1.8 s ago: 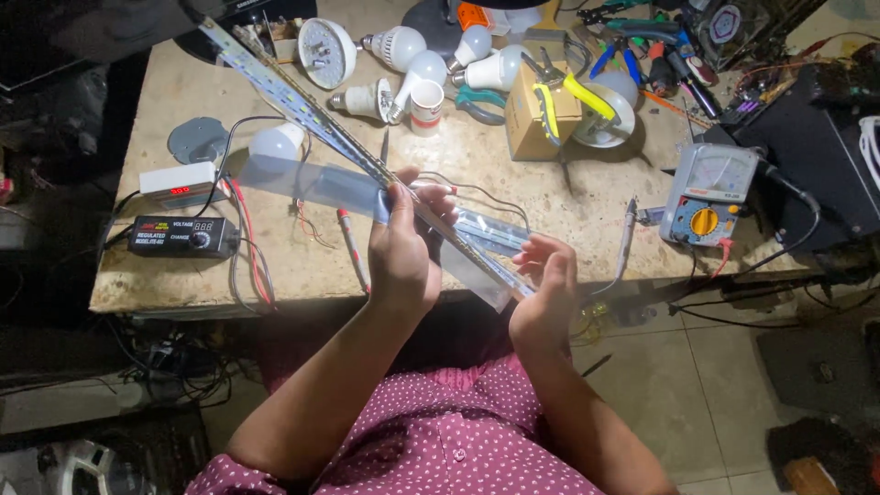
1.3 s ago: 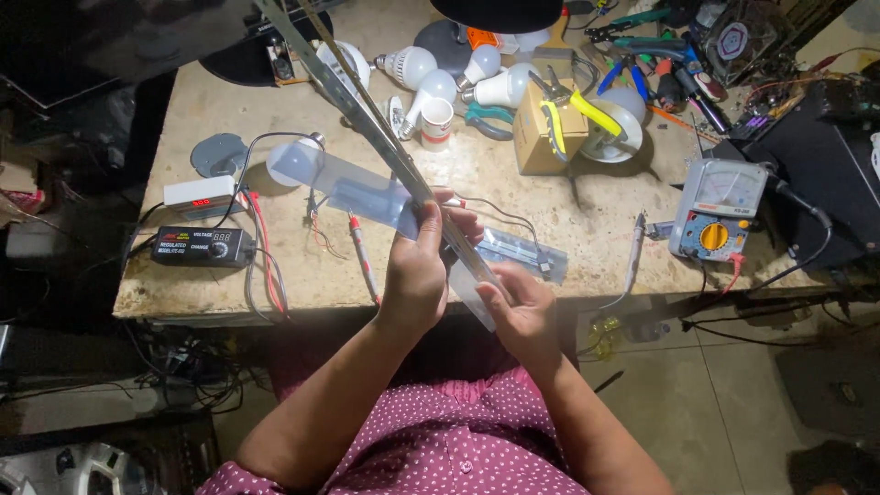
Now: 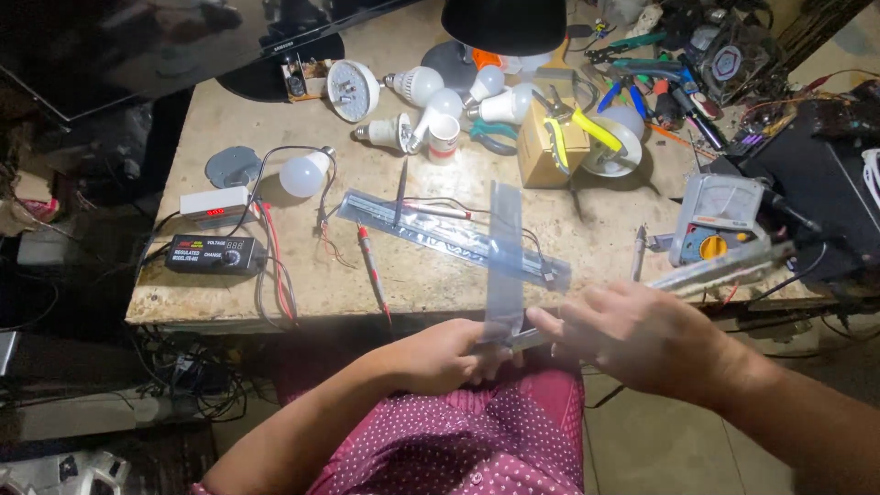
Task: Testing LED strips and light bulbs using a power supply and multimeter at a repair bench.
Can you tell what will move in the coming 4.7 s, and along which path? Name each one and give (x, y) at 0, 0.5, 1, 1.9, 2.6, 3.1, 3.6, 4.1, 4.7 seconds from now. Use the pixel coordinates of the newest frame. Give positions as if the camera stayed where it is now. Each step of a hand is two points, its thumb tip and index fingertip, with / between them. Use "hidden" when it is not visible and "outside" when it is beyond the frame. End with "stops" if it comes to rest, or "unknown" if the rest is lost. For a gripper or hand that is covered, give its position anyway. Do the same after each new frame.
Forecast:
bundle of thin LED strips: (660, 289) (601, 338) (555, 368) (546, 348) (557, 379) (559, 401) (631, 290) (547, 290) (544, 293)
long translucent anti-static sleeve: (505, 268) (385, 202) (451, 256) (420, 238) (443, 258) (470, 296) (504, 312) (505, 338) (507, 334)
left hand: (494, 359)/(516, 361) (401, 179)/(414, 185) (476, 249)/(481, 251) (429, 226)/(446, 220) (387, 181)/(407, 167) (477, 235)/(473, 226) (550, 320)/(541, 311) (541, 365)/(517, 339) (547, 373)/(515, 339)
right hand: (563, 347)/(532, 314) (623, 371)/(620, 365) (535, 359)/(526, 344) (511, 316)/(510, 318) (529, 368)/(531, 381) (528, 386)/(529, 393) (595, 318)/(593, 325) (520, 315)/(518, 323) (507, 321)/(514, 337)

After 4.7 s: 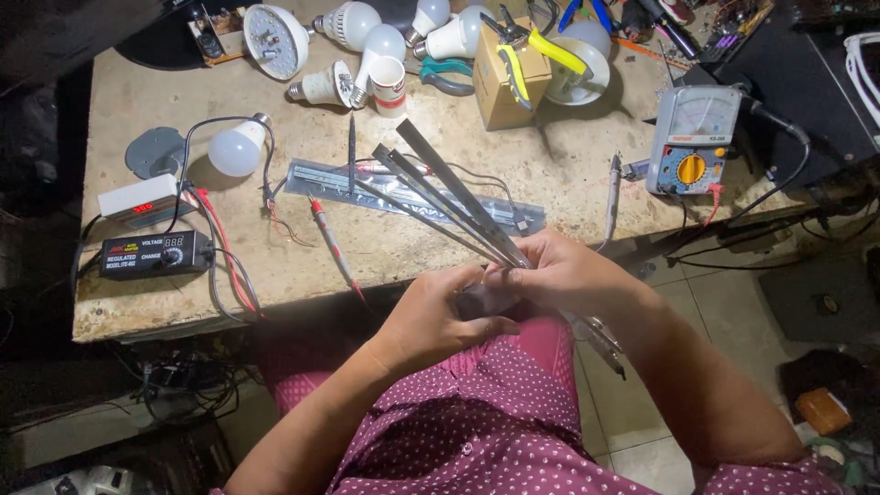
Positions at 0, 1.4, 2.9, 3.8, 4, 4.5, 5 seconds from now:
bundle of thin LED strips: (509, 250) (482, 245) (484, 240) (490, 227) stops
long translucent anti-static sleeve: (474, 300) (370, 191) (363, 181) (328, 171) (324, 171) (301, 162) (359, 170)
left hand: (521, 334)/(486, 302) (424, 223)/(424, 230) (380, 182)/(421, 182) (386, 188)/(425, 186) (386, 188)/(423, 187) (392, 195)/(430, 190) (374, 193)/(431, 196)
right hand: (472, 286)/(482, 302) (456, 248)/(464, 255) (449, 258)/(454, 250) (448, 238)/(456, 218) (449, 242)/(454, 213) (452, 240)/(465, 207) (450, 251)/(468, 215)

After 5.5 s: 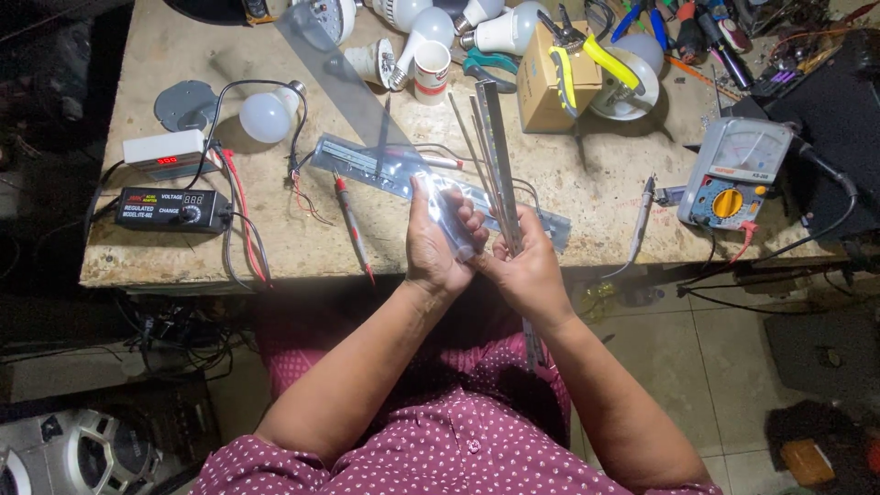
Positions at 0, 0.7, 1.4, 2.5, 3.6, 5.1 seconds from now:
bundle of thin LED strips: (509, 231) (519, 259) (510, 249) (526, 244) (534, 255) (564, 348)
long translucent anti-static sleeve: (382, 138) (379, 153) (372, 138) (355, 145) (386, 159) (413, 142)
left hand: (409, 175)/(457, 198) (382, 176)/(438, 194) (386, 178)/(452, 182) (396, 188)/(458, 190) (460, 192)/(458, 201) (486, 180)/(486, 182)
right hand: (460, 248)/(487, 210) (529, 248)/(494, 248) (470, 259)/(479, 240) (478, 242)/(499, 223) (490, 249)/(504, 233) (553, 332)/(548, 296)

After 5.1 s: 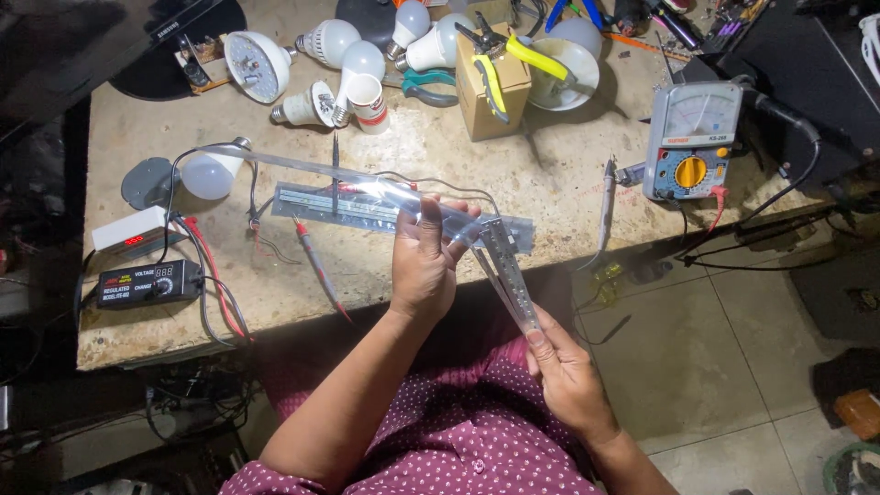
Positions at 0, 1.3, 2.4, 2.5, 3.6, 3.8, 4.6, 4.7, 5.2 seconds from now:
bundle of thin LED strips: (547, 351) (565, 351) (595, 336) (587, 338) (597, 353) (587, 351) stops
long translucent anti-static sleeve: (351, 179) (346, 205) (356, 201) (355, 202) (354, 212) (356, 211) (340, 234) stops
left hand: (428, 201)/(435, 201) (415, 199)/(431, 207) (436, 210)/(466, 228) (437, 213)/(470, 238) (444, 216)/(473, 225) (440, 217)/(466, 222) (423, 214)/(449, 217) (424, 214)/(446, 217) (425, 215)/(439, 213)
right hand: (533, 336)/(524, 299) (535, 340)/(532, 303) (554, 319)/(548, 291) (551, 320)/(539, 294) (543, 327)/(534, 295) (541, 329)/(532, 297) (539, 334)/(540, 303) stops

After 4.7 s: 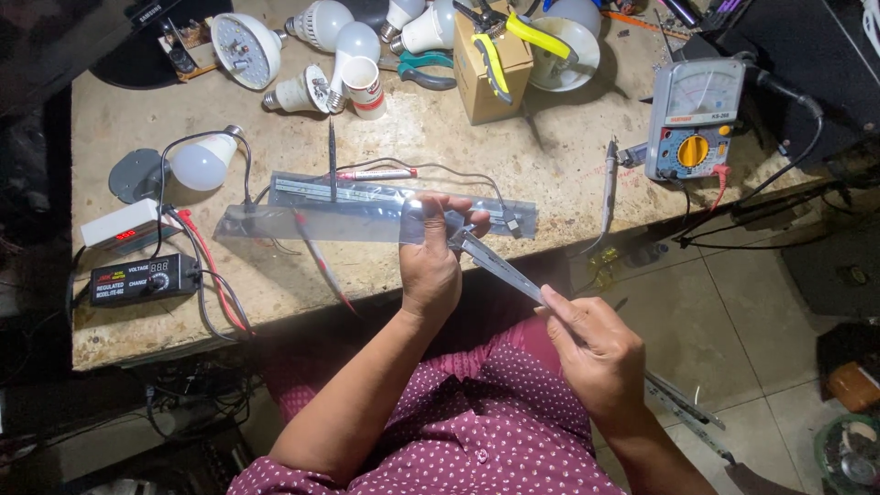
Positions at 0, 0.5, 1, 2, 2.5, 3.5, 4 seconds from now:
bundle of thin LED strips: (591, 337) (590, 337) (582, 344) (555, 362) (555, 362) (555, 361) (544, 358)
long translucent anti-static sleeve: (341, 223) (342, 220) (345, 216) (346, 212) (349, 207) (363, 204) (366, 202)
left hand: (427, 200)/(448, 203) (428, 201)/(441, 199) (410, 213)/(446, 201) (402, 212)/(447, 196) (406, 223)/(456, 201) (417, 244)/(468, 216) (432, 212)/(477, 220)
right hand: (545, 319)/(547, 289) (547, 325)/(549, 291) (543, 323)/(542, 288) (533, 332)/(514, 325) (534, 332)/(519, 313) (540, 330)/(514, 336) (524, 328)/(502, 315)

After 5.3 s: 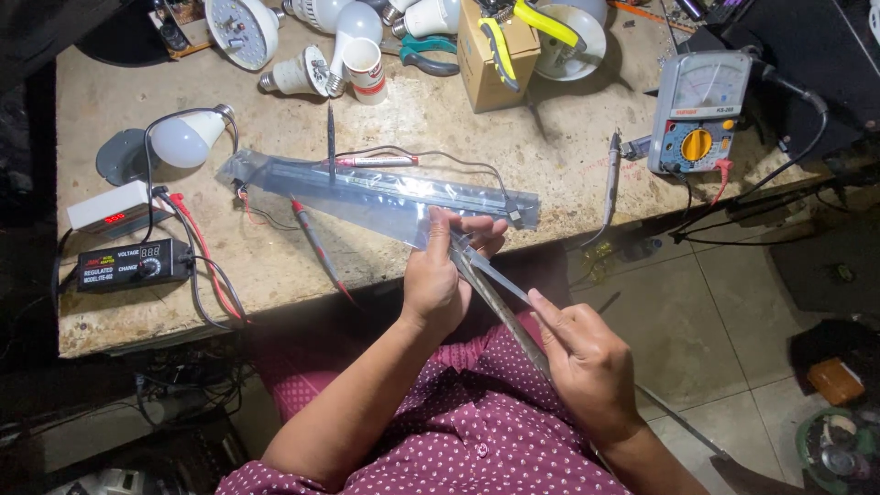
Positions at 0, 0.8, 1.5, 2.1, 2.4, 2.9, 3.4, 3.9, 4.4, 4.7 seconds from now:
bundle of thin LED strips: (557, 357) (530, 363) (552, 350) (526, 325) (496, 308) (444, 271) (376, 202) (372, 228) (380, 258) (397, 243)
long translucent anti-static sleeve: (346, 201) (355, 205) (379, 215) (340, 216) (350, 177) (300, 162) (338, 176) (342, 205) (347, 243) (367, 223)
left hand: (432, 211)/(462, 218) (449, 223)/(473, 231) (474, 243)/(480, 237) (371, 211)/(401, 221) (434, 231)/(460, 244) (336, 176)/(373, 175) (376, 192)/(413, 196) (385, 231)/(417, 221) (380, 247)/(405, 244) (404, 223)/(423, 218)
right hand: (538, 325)/(533, 291) (510, 330)/(502, 302) (526, 339)/(512, 304) (558, 355)/(545, 348) (498, 325)/(486, 303) (526, 339)/(502, 302) (532, 283)/(506, 274) (486, 308)/(463, 287) (461, 224)/(454, 190) (460, 219)/(446, 198)

